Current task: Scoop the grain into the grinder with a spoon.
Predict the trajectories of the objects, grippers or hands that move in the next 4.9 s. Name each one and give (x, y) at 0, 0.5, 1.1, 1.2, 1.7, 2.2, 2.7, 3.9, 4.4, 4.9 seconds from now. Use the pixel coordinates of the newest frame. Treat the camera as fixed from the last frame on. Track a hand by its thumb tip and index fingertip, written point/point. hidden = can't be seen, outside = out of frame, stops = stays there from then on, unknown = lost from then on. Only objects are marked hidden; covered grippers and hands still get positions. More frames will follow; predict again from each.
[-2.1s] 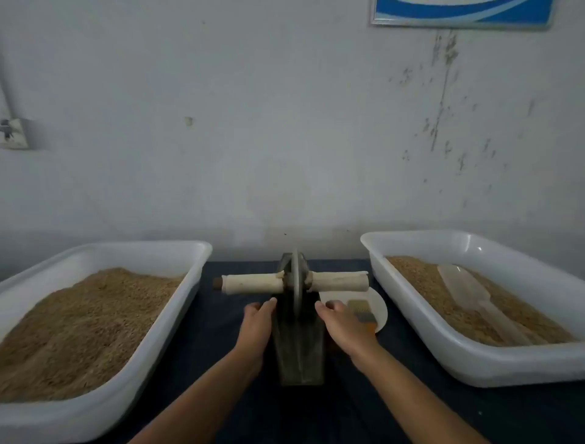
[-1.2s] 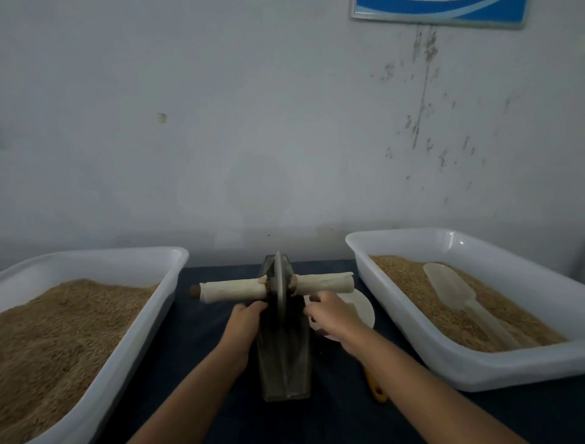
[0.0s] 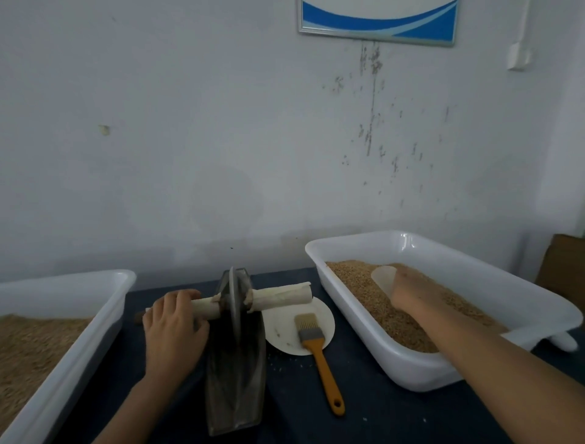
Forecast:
translucent plastic scoop: (391, 286) (391, 298) (372, 290) (369, 288) (356, 283) (369, 274) (322, 285) (277, 334) (267, 332) (268, 329)
left hand: (199, 326)/(198, 303) (227, 310)/(220, 292) (227, 309)/(222, 286) (227, 308)/(222, 286) (227, 309)/(220, 291) (227, 307)/(219, 293) (226, 304)/(217, 288) (224, 301)/(216, 293) stops
right hand: (401, 298)/(404, 262) (401, 289)/(399, 281) (359, 282)/(359, 272) (357, 280)/(357, 273) (372, 281)/(371, 276) (380, 272)/(388, 269) (339, 292)/(352, 294) (291, 327)/(304, 315) (284, 318)/(293, 306) (285, 317)/(292, 301)

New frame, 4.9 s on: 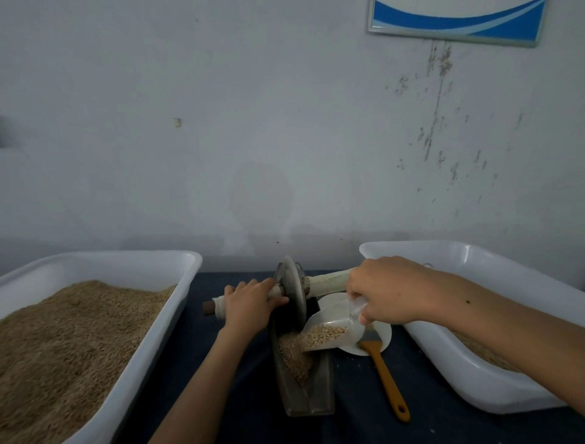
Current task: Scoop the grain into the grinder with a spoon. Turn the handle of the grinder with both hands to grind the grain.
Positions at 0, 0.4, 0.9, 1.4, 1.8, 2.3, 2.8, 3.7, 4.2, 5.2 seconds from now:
translucent plastic scoop: (342, 323) (336, 318) (330, 307) (347, 310) (355, 300) (402, 258) (406, 279) (409, 287) stops
metal grinding wheel with wrapped handles: (293, 289) (293, 290) (293, 288) (293, 289) (292, 290) (293, 290) (293, 290) (294, 293) (297, 293) (300, 321)
left hand: (285, 292)/(274, 284) (285, 292)/(274, 283) (285, 292)/(273, 282) (285, 292)/(274, 281) (285, 292)/(275, 280) (284, 291)/(276, 278) (285, 291)/(276, 278) (280, 302)/(256, 293) (280, 273)/(258, 249) (254, 320)/(254, 307)
right hand: (355, 314)/(360, 300) (355, 290)/(361, 298) (369, 275)/(346, 295) (369, 301)/(360, 296) (375, 302)/(374, 300) (409, 265)/(411, 276) (412, 292)/(414, 293) (317, 288)/(309, 274) (313, 298)/(317, 289) (328, 336)/(320, 323)

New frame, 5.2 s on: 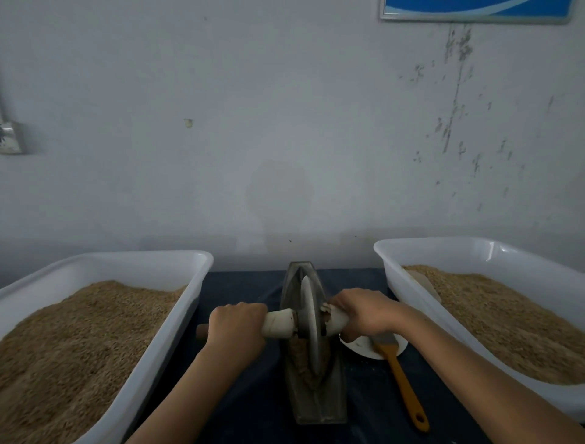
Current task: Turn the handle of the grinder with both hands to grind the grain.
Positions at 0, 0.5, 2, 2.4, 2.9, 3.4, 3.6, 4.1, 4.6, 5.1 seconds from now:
metal grinding wheel with wrapped handles: (311, 322) (309, 310) (303, 304) (307, 309) (308, 309) (306, 308) (307, 305) (309, 311) (306, 314) (308, 306)
left hand: (263, 321)/(264, 308) (258, 308)/(260, 297) (280, 310)/(279, 296) (270, 310)/(273, 296) (271, 315)/(274, 301) (274, 311)/(274, 301) (278, 305)/(276, 291) (275, 314)/(275, 301) (271, 321)/(272, 308) (278, 306)/(276, 291)
right hand: (341, 338)/(332, 324) (343, 325)/(333, 313) (338, 298)/(335, 290) (345, 304)/(339, 294) (336, 312)/(326, 302) (332, 303)/(324, 296) (333, 299)/(326, 291) (337, 310)/(325, 304) (339, 311)/(325, 304) (337, 301)/(326, 294)

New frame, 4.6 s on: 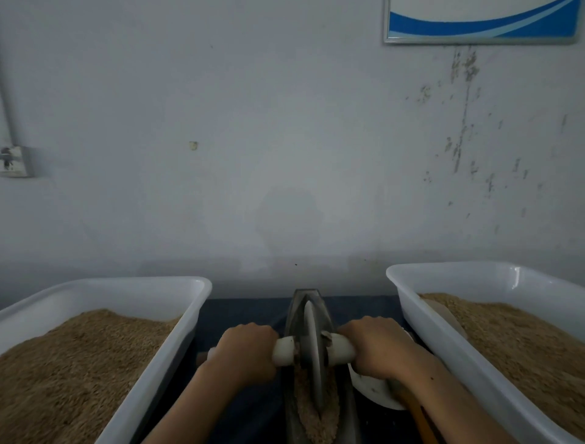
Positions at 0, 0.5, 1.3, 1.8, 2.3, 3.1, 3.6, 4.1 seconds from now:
metal grinding wheel with wrapped handles: (313, 351) (315, 341) (315, 341) (316, 342) (316, 353) (316, 353) (313, 337) (312, 337)
left hand: (273, 359)/(275, 343) (281, 341)/(279, 323) (282, 341)/(280, 327) (281, 343)/(278, 331) (272, 370)/(274, 348) (265, 372)/(267, 346) (270, 342)/(270, 326) (271, 339)/(268, 328)
right hand: (350, 348)/(334, 338) (347, 336)/(335, 327) (345, 334)/(334, 329) (347, 338)/(335, 333) (357, 370)/(340, 351) (360, 374)/(345, 352) (350, 334)/(346, 331) (351, 332)/(345, 330)

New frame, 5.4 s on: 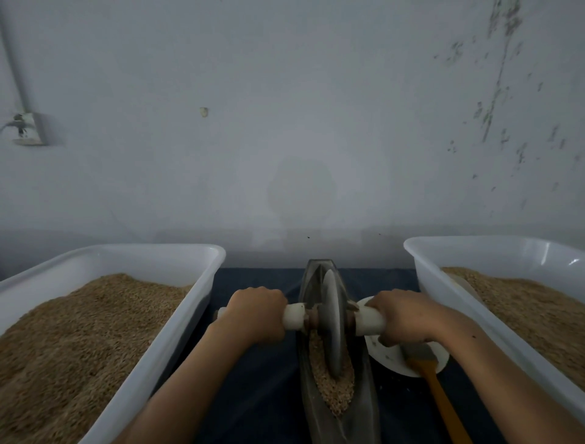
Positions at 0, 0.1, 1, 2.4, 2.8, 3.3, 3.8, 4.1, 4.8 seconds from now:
metal grinding wheel with wrapped handles: (332, 319) (330, 314) (329, 306) (328, 307) (326, 319) (327, 308) stops
left hand: (280, 325)/(281, 307) (282, 318)/(283, 303) (282, 305)/(281, 294) (286, 306)/(283, 292) (277, 334)/(276, 312) (278, 312)/(278, 298) (278, 311)/(277, 298) (278, 317)/(278, 302) (277, 317)/(278, 301)
right hand: (379, 342)/(363, 325) (375, 327)/(361, 318) (367, 305)/(362, 303) (371, 306)/(363, 305) (375, 323)/(359, 313) (370, 303)/(360, 301) (369, 306)/(358, 305) (368, 313)/(356, 307) (366, 306)/(355, 301)

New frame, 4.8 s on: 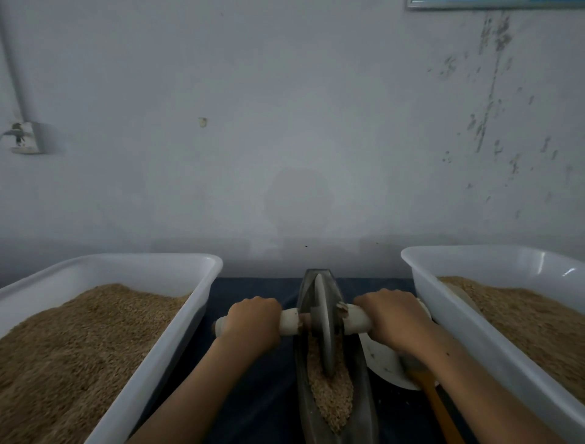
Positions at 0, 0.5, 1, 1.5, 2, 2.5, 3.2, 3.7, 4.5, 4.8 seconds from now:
left hand: (274, 328)/(275, 312) (277, 323)/(277, 309) (278, 334)/(278, 315) (278, 329)/(277, 313) (283, 313)/(281, 299) (280, 328)/(279, 312) (279, 333)/(279, 314) (280, 331)/(280, 315) (281, 334)/(283, 316) (282, 321)/(283, 307)
right hand: (364, 317)/(353, 311) (363, 314)/(355, 315) (371, 340)/(357, 326) (366, 329)/(353, 320) (362, 309)/(355, 306) (367, 329)/(357, 326) (370, 344)/(356, 330) (366, 333)/(353, 325) (369, 346)/(354, 329) (362, 318)/(352, 314)

